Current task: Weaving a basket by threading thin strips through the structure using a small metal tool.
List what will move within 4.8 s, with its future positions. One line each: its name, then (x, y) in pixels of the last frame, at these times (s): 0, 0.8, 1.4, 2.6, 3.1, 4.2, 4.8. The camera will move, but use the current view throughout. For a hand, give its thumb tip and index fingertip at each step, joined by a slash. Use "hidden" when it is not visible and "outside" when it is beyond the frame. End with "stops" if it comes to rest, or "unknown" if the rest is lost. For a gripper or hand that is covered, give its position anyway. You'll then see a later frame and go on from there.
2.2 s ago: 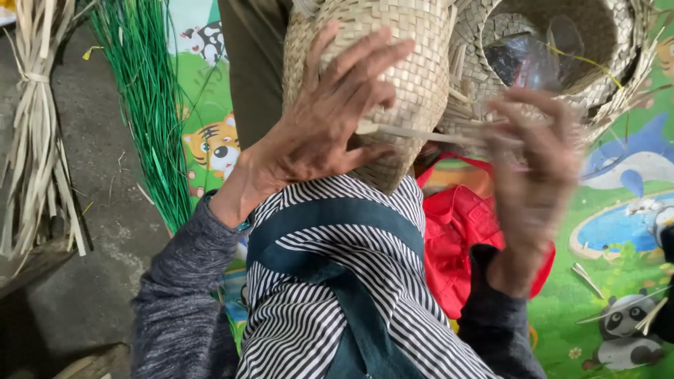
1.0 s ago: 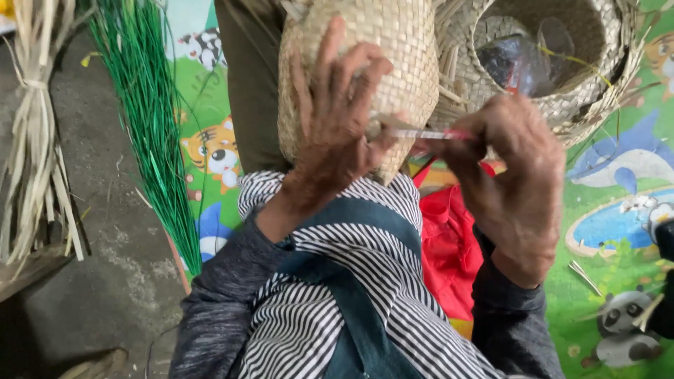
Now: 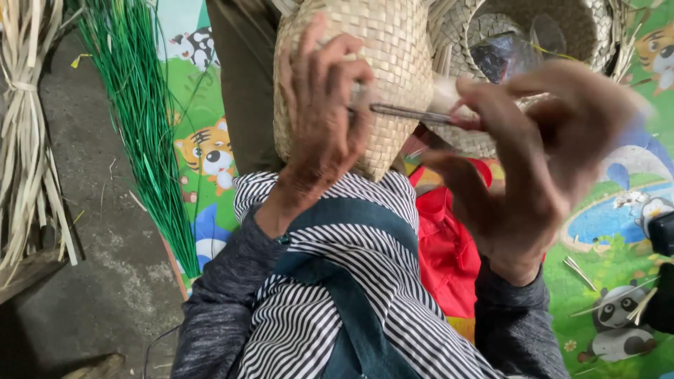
woven straw basket with a square base: (356, 74) (360, 70) (365, 69) (355, 70) (366, 73) (368, 74) (372, 77)
small metal weaving tool with a red handle: (427, 116) (394, 111) (383, 106) (371, 109) (386, 110) (403, 112) (420, 106)
thin pale straw strip: (437, 93) (390, 41) (391, 49) (148, 79) (172, 73) (204, 62) (209, 70)
left hand: (375, 89)/(370, 75) (330, 69)/(336, 22) (324, 74)/(330, 18) (308, 86)/(315, 96) (343, 81)/(323, 103) (366, 92)/(347, 101) (362, 87)/(339, 101)
right hand: (412, 137)/(465, 80) (423, 144)/(402, 113) (405, 119)/(395, 108) (384, 123)/(386, 113) (383, 116)/(405, 116) (378, 115)/(423, 123) (393, 118)/(423, 108)

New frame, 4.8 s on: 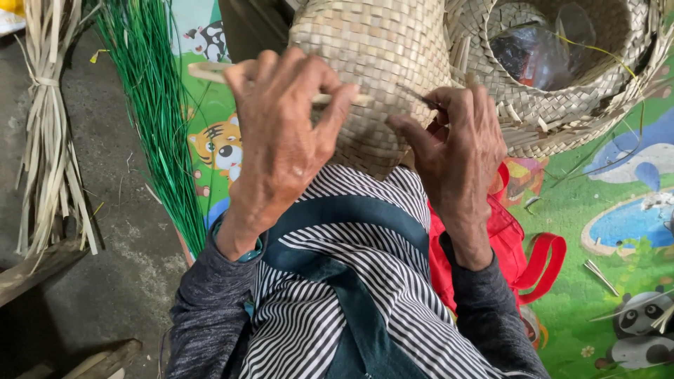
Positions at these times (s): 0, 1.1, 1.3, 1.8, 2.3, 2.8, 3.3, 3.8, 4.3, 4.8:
small metal weaving tool with a red handle: (423, 100) (388, 103) (380, 98) (397, 102) (398, 103) (402, 106) (397, 108) (397, 95) (409, 94) (420, 93)
thin pale straw strip: (202, 72) (198, 64) (191, 63) (180, 69) (178, 75) (169, 65) (213, 52) (212, 58) (396, 108) (385, 107)
left hand: (360, 82)/(336, 98) (338, 77)/(321, 83) (336, 78)/(319, 81) (348, 81)/(323, 96) (345, 85)/(326, 95) (363, 79)/(339, 76) (374, 110)/(364, 80) (373, 114)/(364, 75) (378, 121)/(354, 77) (374, 121)/(351, 83)
right hand: (395, 114)/(427, 101) (394, 116)/(394, 103) (390, 113)/(393, 101) (382, 107)/(416, 110) (379, 104)/(418, 110) (371, 103)/(428, 113) (378, 120)/(390, 120) (390, 111)/(394, 119) (461, 104)/(502, 79) (420, 108)/(430, 113)

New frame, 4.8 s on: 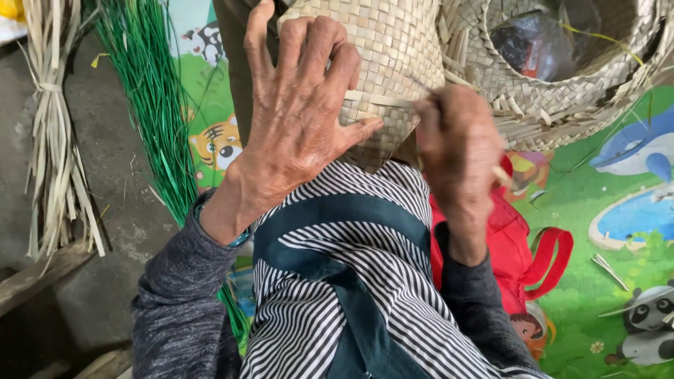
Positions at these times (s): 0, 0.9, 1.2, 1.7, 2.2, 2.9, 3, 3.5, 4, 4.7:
woven straw basket with a square base: (363, 68) (371, 65) (369, 65) (374, 65) (372, 62) (362, 53) (351, 55) (347, 63) stops
small metal weaving tool with a red handle: (423, 86) hidden hidden hidden (424, 87) (403, 101) (400, 103) (383, 115) (376, 109) (370, 101)
thin pale straw strip: (388, 101) (377, 92) (408, 96) (407, 103) (406, 95) (330, 184) (330, 194) (337, 190) (340, 186) (341, 179)
left hand: (376, 116)/(349, 77) (344, 93)/(348, 78) (349, 80)/(350, 68) (373, 96)/(379, 88) (382, 102)/(393, 74) (359, 79)/(364, 24) (320, 72)/(336, 23) (311, 81)/(319, 27) (313, 84)/(324, 34) (314, 81)/(323, 35)
right hand: (424, 101)/(434, 106) (406, 98)/(420, 110) (444, 97)/(462, 117) (432, 113)/(445, 104) (402, 105)/(417, 112) (400, 254)/(364, 250) (465, 213)/(426, 197) (414, 144)/(393, 114) (422, 136)/(386, 110) (401, 114)/(384, 101)

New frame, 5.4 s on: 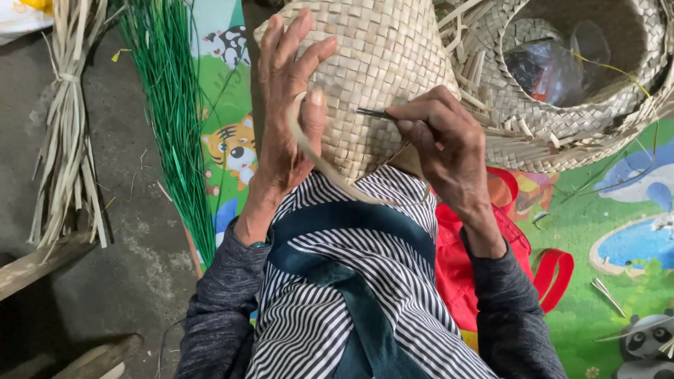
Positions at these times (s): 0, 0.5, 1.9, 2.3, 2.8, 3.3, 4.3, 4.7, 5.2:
small metal weaving tool with a red handle: (379, 115) (383, 116) (386, 114) (388, 118) (384, 114) (390, 119) (370, 112) (377, 110) (362, 106)
thin pale straw strip: (335, 177) (343, 169) (356, 155) (352, 161) (349, 158) (345, 159) (348, 151) (326, 164) (236, 71)
left hand: (325, 92)/(334, 45) (326, 94)/(342, 44) (337, 94)/(351, 50) (332, 96)/(349, 50) (326, 92)/(343, 46) (317, 90)/(334, 45) (320, 98)/(336, 49) (340, 102)/(341, 49) (128, 34)/(155, 14)
right hand: (394, 125)/(391, 114) (408, 132)/(392, 119) (419, 118)/(397, 113) (404, 129)/(396, 116) (405, 128)/(394, 118) (420, 140)/(402, 121) (393, 119)/(380, 112) (393, 121)/(387, 112) (388, 120)/(382, 114)

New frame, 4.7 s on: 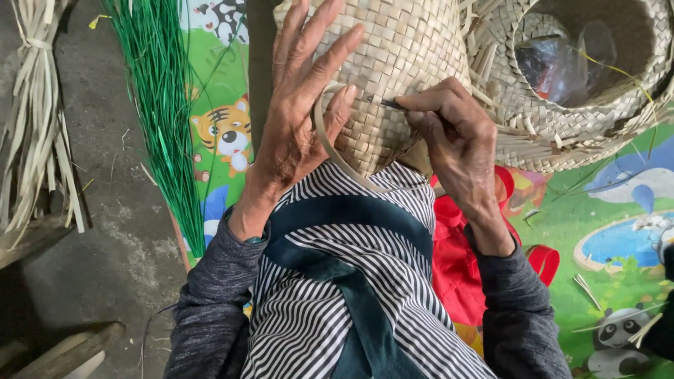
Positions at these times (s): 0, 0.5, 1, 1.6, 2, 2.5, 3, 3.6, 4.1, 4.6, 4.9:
woven straw basket with a square base: (374, 68) (378, 68) (384, 70) (384, 68) (387, 69) (387, 73) (386, 76) (390, 77) (392, 72) (395, 68) (398, 71)
small metal weaving tool with a red handle: (390, 103) (376, 97) (389, 101) (376, 101) (388, 100) (403, 107) (417, 114) (441, 105) (464, 105) (434, 99) hidden
thin pale straw strip: (335, 156) (247, 51) (308, 84) (180, 81) (207, 90) (184, 53) (183, 54) (215, 43) (230, 54) (244, 53) (275, 70)
left hand: (354, 92)/(361, 35) outside (354, 88)/(329, 94) (371, 98)/(358, 36) (359, 77)/(347, 81) (378, 85)/(349, 99) (376, 79)/(355, 100) (399, 87)/(376, 95) (386, 88)/(378, 95) (403, 142)/(416, 78) (402, 145)/(417, 79)
right hand: (405, 115)/(401, 105) (400, 113)/(396, 107) (396, 118)/(413, 98) (403, 109)/(398, 102) (412, 117)/(422, 104) (397, 115)/(425, 120) (395, 112)/(441, 128) (398, 111)/(451, 124) (431, 109)/(434, 104) (405, 110)/(417, 106) (448, 117)/(451, 122)

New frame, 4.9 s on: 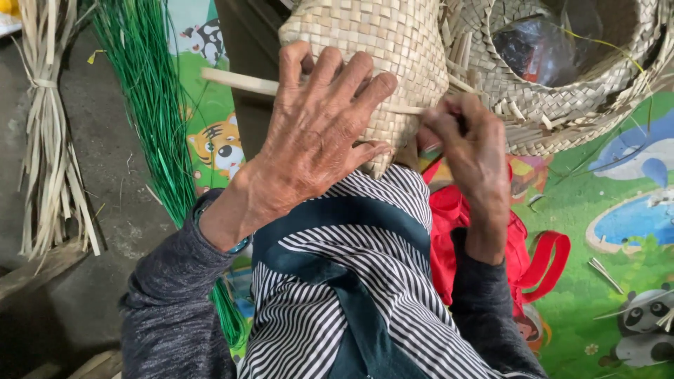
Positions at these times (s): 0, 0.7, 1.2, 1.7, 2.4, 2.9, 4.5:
woven straw basket with a square base: (365, 72) (363, 69) (343, 64) (304, 67) (292, 71) (292, 75) (273, 68)
small metal weaving tool with a red handle: hidden hidden hidden (358, 198) (271, 243) hidden hidden
thin pale straw strip: (253, 84) (247, 76) (364, 114) (311, 127) (249, 168) (290, 131) (343, 169)
left hand: (381, 143)/(384, 78) (397, 135)/(398, 46) (360, 123)/(352, 36) (316, 125)/(293, 51) (275, 111)/(255, 107) (292, 108)/(265, 105) (297, 147)/(234, 67)
right hand: (430, 111)/(433, 115) (406, 111)/(413, 112) (400, 141)/(417, 149) (354, 189)/(348, 170) (266, 223)/(289, 213) (349, 165)/(374, 185) (300, 167)/(332, 89)

